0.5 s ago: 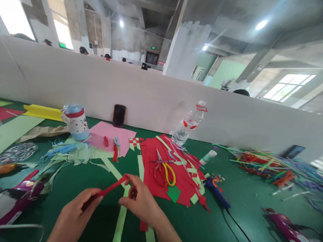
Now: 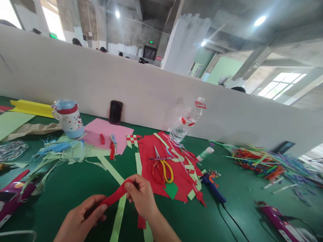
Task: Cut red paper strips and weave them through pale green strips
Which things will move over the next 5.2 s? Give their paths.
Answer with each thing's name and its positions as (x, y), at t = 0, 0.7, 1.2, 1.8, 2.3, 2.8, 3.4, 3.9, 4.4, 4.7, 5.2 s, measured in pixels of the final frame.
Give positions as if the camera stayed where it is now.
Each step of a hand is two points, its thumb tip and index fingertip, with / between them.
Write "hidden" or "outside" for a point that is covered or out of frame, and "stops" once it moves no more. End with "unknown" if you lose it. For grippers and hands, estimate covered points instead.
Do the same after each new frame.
red paper strip: (114, 198) (114, 196) (116, 193) (106, 185) (103, 194) (110, 193) (102, 194) stops
red paper strip: (142, 221) (142, 221) (142, 221) (142, 221) (142, 221) (156, 210) (136, 184) (136, 178) (135, 189) (135, 192) (130, 186)
pale green paper strip: (139, 167) (139, 167) (139, 167) (139, 167) (139, 167) (143, 173) (140, 163) stops
left hand: (107, 202)/(108, 201) (99, 205)/(103, 206) (102, 202)/(105, 202) (85, 201)/(88, 195) (73, 214)/(90, 199) (101, 201)/(110, 192) (111, 194)/(118, 176) (123, 192)/(125, 188) (125, 184)/(129, 184) (130, 192)/(134, 194) (129, 194)/(131, 196)
right hand: (124, 180)/(126, 186) (129, 175)/(128, 177) (134, 172)/(132, 174) (163, 160)/(157, 159) (145, 181)/(147, 170) (147, 181)/(148, 175) (142, 180)/(139, 176) (142, 175)/(142, 172) (141, 176)/(142, 173) (140, 176)/(141, 174) (134, 182)/(141, 165)

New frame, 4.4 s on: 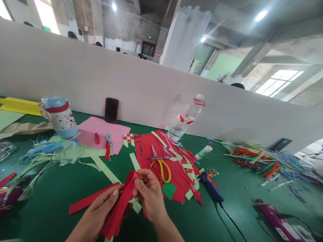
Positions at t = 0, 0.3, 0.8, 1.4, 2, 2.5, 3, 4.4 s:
red paper strip: (122, 202) (122, 204) (118, 198) (127, 196) (127, 194) (129, 190) stops
left hand: (119, 187)/(124, 185) (124, 196)/(129, 196) (123, 198)/(125, 199) (127, 202)/(128, 215) (126, 200)/(130, 202) (124, 198)/(127, 200) (123, 196)/(124, 191) (125, 197)/(124, 213)
right hand: (136, 178)/(138, 174) (135, 178)/(136, 175) (128, 185)/(137, 166) (130, 182)/(132, 187) (134, 177)/(135, 178) (149, 169)/(149, 170) (149, 169)/(150, 169) (124, 191)/(127, 196)

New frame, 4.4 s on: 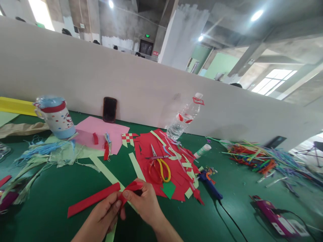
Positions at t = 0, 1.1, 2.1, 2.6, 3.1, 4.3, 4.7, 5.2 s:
red paper strip: (129, 190) (128, 193) (130, 194) (131, 192) (91, 179) (82, 184) stops
pale green paper strip: (137, 167) (137, 167) (137, 167) (137, 167) (137, 167) (137, 179) (128, 205) (131, 195)
left hand: (125, 198)/(124, 213) (125, 197)/(122, 215) (126, 198)/(121, 216) (123, 195)/(120, 212) (80, 183)/(84, 181) (116, 187)/(124, 175) (111, 187)/(125, 176) (114, 187)/(120, 182)
right hand: (123, 191)/(127, 197) (136, 177)/(135, 185) (136, 177)/(136, 181) (143, 172)/(141, 174) (145, 184)/(144, 176) (143, 183)/(140, 176) (126, 198)/(128, 200) (129, 211)/(125, 209)

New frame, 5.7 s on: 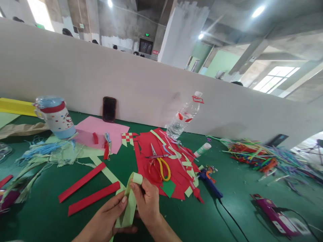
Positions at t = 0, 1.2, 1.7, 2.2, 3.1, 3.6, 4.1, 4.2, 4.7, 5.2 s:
pale green paper strip: (131, 196) (127, 185) (130, 194) (128, 191) (131, 191) (132, 193) (135, 188) (130, 181) (113, 178) (96, 174)
red paper strip: (139, 165) (139, 165) (139, 165) (139, 165) (139, 165) (139, 165) (139, 165) (139, 165) (139, 165) (140, 184)
left hand: (129, 195)/(133, 190) (125, 198)/(126, 212) (128, 201)/(126, 212) (129, 198)/(128, 212) (128, 198)/(130, 207) (129, 199)/(130, 208) (125, 194)/(122, 212) (116, 191)/(113, 206) unknown
right hand: (132, 182)/(130, 186) (121, 197)/(122, 188) (129, 186)/(130, 187) (130, 183)/(129, 187) (139, 173)/(140, 181) (141, 171)/(139, 177) (148, 168)/(145, 175) (150, 166)/(146, 170) (143, 181)/(144, 176) (140, 181)/(141, 181)

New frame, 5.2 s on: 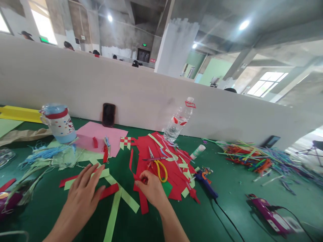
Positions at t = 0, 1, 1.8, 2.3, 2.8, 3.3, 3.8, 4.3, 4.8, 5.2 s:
pale green paper strip: (97, 175) (88, 177) stops
red paper strip: (137, 179) (135, 186) (121, 189) (123, 184) (124, 190) (125, 193) (128, 189) (130, 188) (131, 191) (130, 192)
left hand: (102, 183)/(104, 165) (114, 181)/(115, 181) (124, 189)/(125, 181) (123, 188)/(126, 182) (128, 194)/(130, 208) (129, 199)/(135, 197) (130, 198)/(131, 212) (131, 198)/(130, 213) (132, 199)/(132, 215) (126, 194)/(118, 214)
right hand: (138, 182)/(139, 182) (138, 193)/(134, 183) (128, 183)/(130, 175) (127, 185)/(133, 165) (128, 181)/(129, 184) (134, 175)/(138, 181) (134, 174)/(136, 178) (142, 169)/(137, 176) (144, 169)/(137, 175) (148, 167)/(139, 170)

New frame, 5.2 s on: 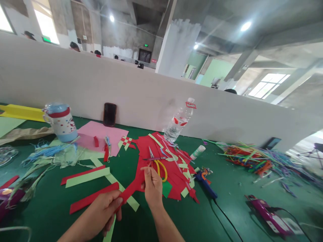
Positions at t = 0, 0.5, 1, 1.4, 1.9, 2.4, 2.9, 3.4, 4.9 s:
red paper strip: (131, 190) (95, 161) (101, 158) (97, 162) stops
pale green paper strip: (112, 179) (112, 179) (117, 178) (123, 179) (132, 192) (131, 184) (130, 187) (129, 189) (133, 180)
left hand: (126, 193)/(119, 212) (91, 171)/(87, 169) (95, 172)/(104, 160) (110, 171)/(116, 173) (122, 176)/(130, 172) (129, 179)/(134, 171) (130, 183)/(136, 181) (133, 187)/(133, 196) (134, 184)/(134, 194)
right hand: (148, 166)/(140, 169) (128, 193)/(127, 187) (131, 189)/(130, 182) (132, 186)/(130, 187) (129, 182)/(129, 189) (135, 178)/(132, 177) (138, 171)/(133, 174) (134, 174)/(130, 177) (137, 171)/(133, 173)

